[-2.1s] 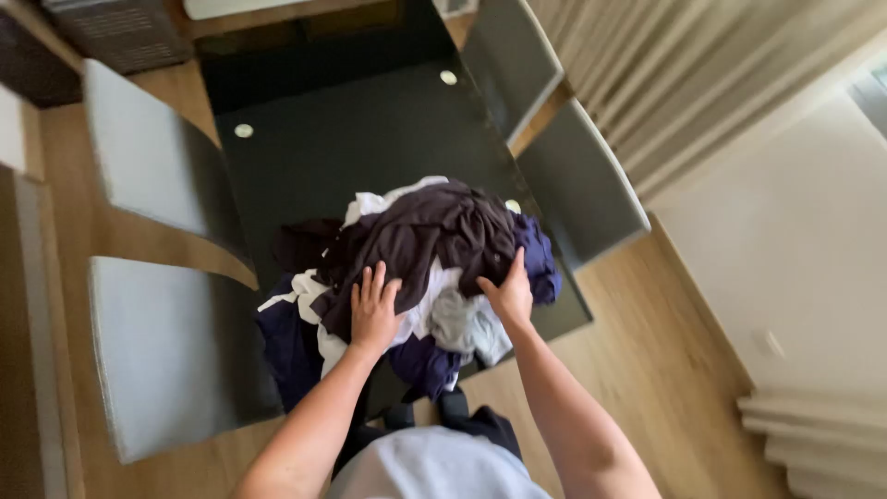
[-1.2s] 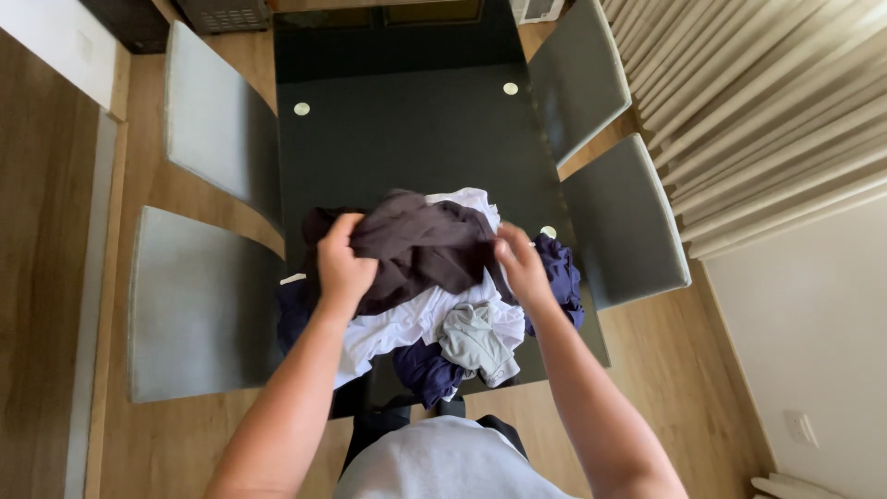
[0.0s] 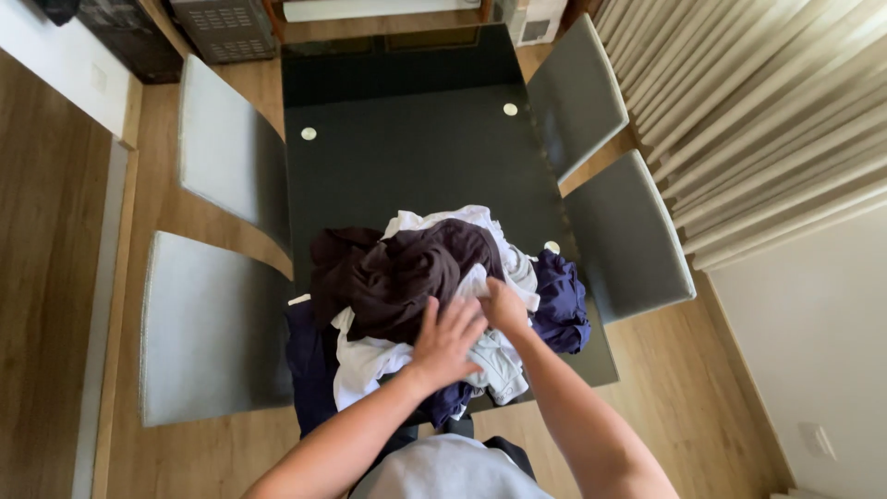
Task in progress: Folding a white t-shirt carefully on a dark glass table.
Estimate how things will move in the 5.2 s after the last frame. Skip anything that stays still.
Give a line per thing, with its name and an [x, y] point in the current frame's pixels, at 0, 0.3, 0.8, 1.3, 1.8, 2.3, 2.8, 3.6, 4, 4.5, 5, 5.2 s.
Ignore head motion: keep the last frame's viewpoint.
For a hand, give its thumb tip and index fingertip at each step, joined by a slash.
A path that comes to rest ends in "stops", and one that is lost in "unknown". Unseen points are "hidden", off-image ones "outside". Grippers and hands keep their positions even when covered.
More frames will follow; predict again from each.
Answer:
white t-shirt: [464, 294] [469, 297] [515, 300] [565, 329] [546, 293] [552, 341] [507, 355] outside outside outside outside outside
light grey garment: [496, 366] [495, 359] [428, 252] [439, 259] [419, 261] [419, 261] [419, 261] [419, 261] hidden hidden hidden hidden
left hand: [480, 370]/[484, 317] [479, 357]/[472, 339] [406, 266]/[391, 231] [407, 304]/[435, 265] [472, 281]/[472, 265] [496, 306]/[492, 279] [353, 278]/[359, 259] outside outside outside outside outside
right hand: [477, 300]/[490, 294] [476, 277]/[482, 264] [547, 232]/[549, 206] [599, 212]/[601, 181] [577, 237]/[575, 214] [509, 294]/[502, 274] [565, 270]/[565, 252] [166, 419]/[156, 406] outside outside outside outside

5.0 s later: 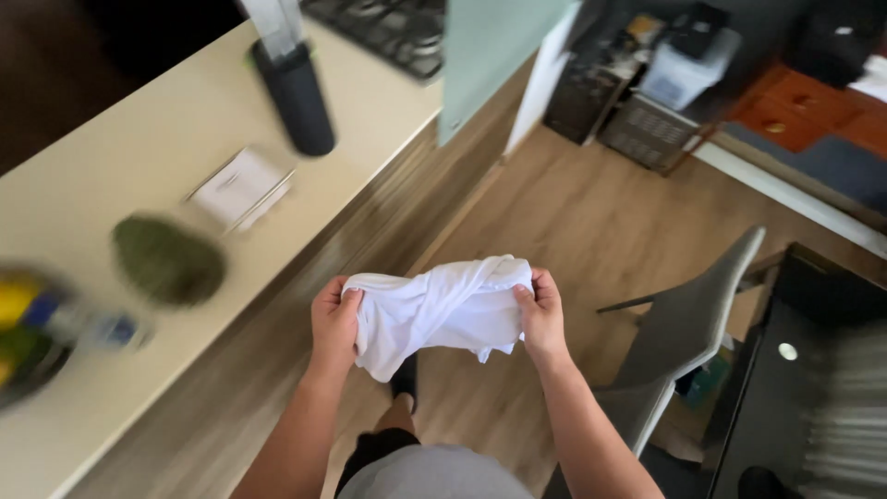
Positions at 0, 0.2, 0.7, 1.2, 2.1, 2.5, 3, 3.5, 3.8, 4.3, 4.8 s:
white t-shirt: [437, 309] [478, 243] [606, 155] [714, 95] [833, 40] outside outside outside outside outside [865, 42]
left hand: [356, 286]/[364, 284] [416, 211]/[420, 212] [570, 110]/[572, 116] [689, 50]/[689, 56] [877, 17]/[879, 19] outside outside outside outside outside outside
right hand: [517, 283]/[518, 275] [554, 236]/[555, 229] [670, 174]/[674, 169] [770, 127]/[773, 123] [839, 64]/[855, 58] outside outside outside outside outside outside

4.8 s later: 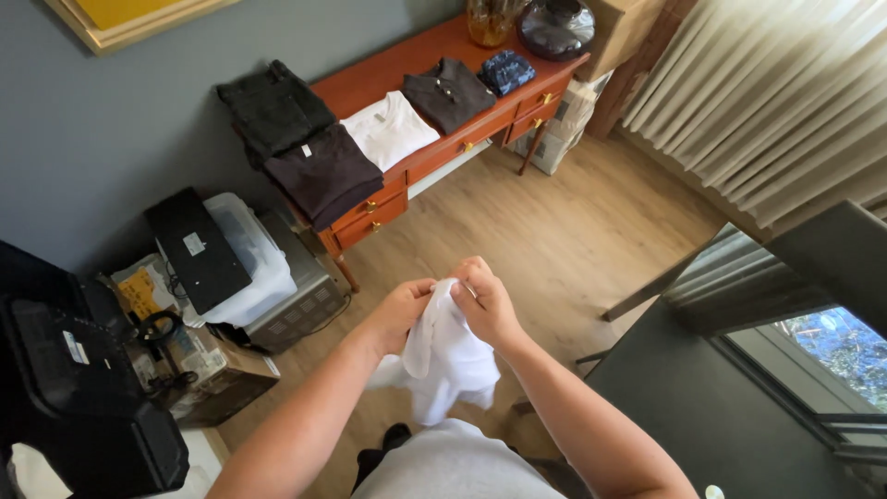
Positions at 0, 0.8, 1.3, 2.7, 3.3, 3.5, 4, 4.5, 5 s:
white t-shirt: [446, 353] [442, 268] [442, 320] [457, 227] [476, 241] [447, 310] [496, 204] [431, 229] [456, 313]
left hand: [442, 289]/[450, 296] [363, 205]/[393, 206] [368, 220]/[376, 226] [358, 273]/[352, 273] [346, 222]/[345, 227] [378, 260]/[381, 253] [365, 221]/[362, 220] [351, 223]/[350, 219] [350, 225]/[353, 224]
right hand: [452, 286]/[450, 285] [520, 285]/[532, 259] [515, 278]/[508, 272] [618, 235]/[614, 240] [672, 205]/[656, 226] [579, 305]/[573, 305] [669, 194]/[652, 190] [573, 247]/[557, 262] [572, 261]/[569, 269]

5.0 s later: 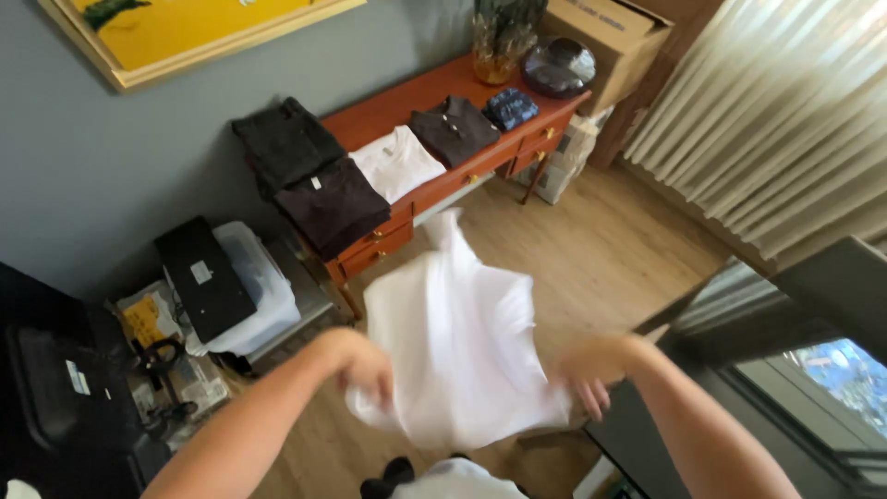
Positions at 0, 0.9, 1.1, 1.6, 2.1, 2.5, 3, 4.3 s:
white t-shirt: [455, 347] [457, 255] [469, 238] [464, 342] [461, 296] [453, 298] [423, 331] [438, 358]
left hand: [351, 256]/[354, 255] [281, 208]/[290, 200] [302, 221]/[314, 212] [418, 242]/[431, 238] [452, 349]/[432, 284] [383, 289]/[391, 286] [431, 260]/[435, 249] [457, 328]/[459, 315]
right hand: [572, 296]/[569, 303] [675, 235]/[662, 233] [645, 244]/[628, 237] [526, 303]/[534, 288] [527, 251]/[529, 242] [527, 263]/[537, 239] [435, 372]/[434, 363] [475, 321]/[468, 312]

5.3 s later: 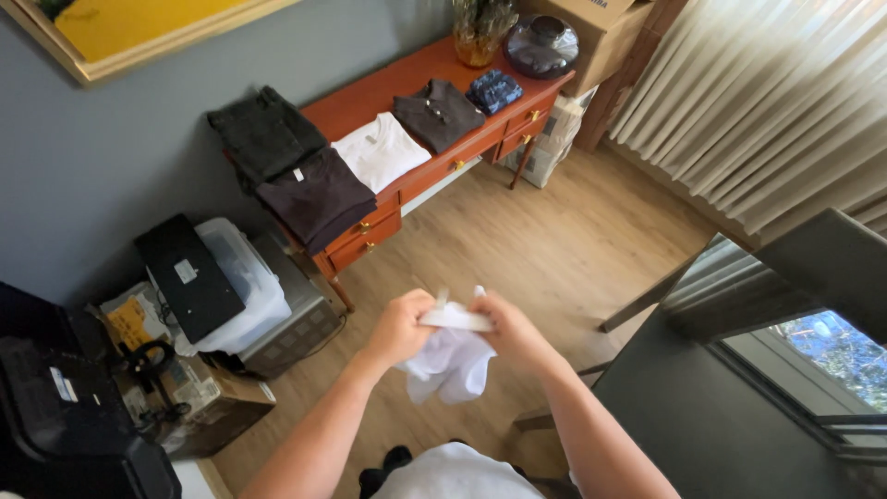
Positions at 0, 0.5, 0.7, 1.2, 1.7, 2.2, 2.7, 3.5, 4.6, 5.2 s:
white t-shirt: [450, 353] [450, 356] [448, 347] [452, 349] [458, 346] [442, 342] [462, 347] [443, 348] [464, 330] [463, 351]
left hand: [442, 326]/[441, 320] [452, 323]/[454, 312] [430, 302]/[435, 294] [448, 345]/[459, 327] [435, 301]/[442, 290] [435, 320]/[442, 294] [447, 351]/[457, 321] [411, 293]/[423, 286] [441, 366]/[455, 342] [435, 366]/[455, 350]
right hand: [474, 328]/[473, 317] [488, 305]/[488, 295] [467, 321]/[466, 309] [477, 310]/[470, 298] [494, 307]/[482, 285] [467, 338]/[460, 323] [497, 305]/[490, 282] [470, 343]/[469, 327] [498, 292]/[495, 274] [510, 311]/[502, 282]

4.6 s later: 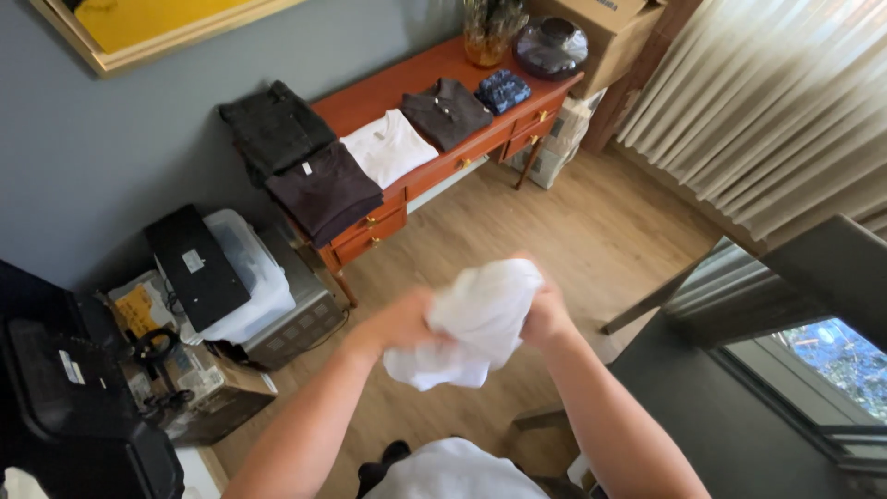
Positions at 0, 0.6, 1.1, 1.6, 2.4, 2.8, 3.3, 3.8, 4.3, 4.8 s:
white t-shirt: [471, 326] [470, 346] [460, 336] [472, 351] [404, 309] [483, 337] [444, 312] [479, 373] [444, 347] [453, 360]
left hand: [448, 361]/[462, 338] [442, 361]/[462, 346] [425, 294]/[425, 278] [451, 347]/[466, 322] [81, 163]/[73, 176] [435, 326]/[426, 318] [447, 303]/[424, 230] [489, 350]/[491, 293] [452, 322]/[461, 305] [455, 347]/[467, 316]
right hand: [506, 289]/[503, 271] [517, 308]/[510, 279] [485, 345]/[476, 324] [536, 311]/[500, 310] [524, 301]/[517, 288] [479, 309]/[470, 298] [478, 285]/[471, 277] [480, 321]/[472, 303] [475, 336]/[474, 325] [474, 321]/[470, 311]

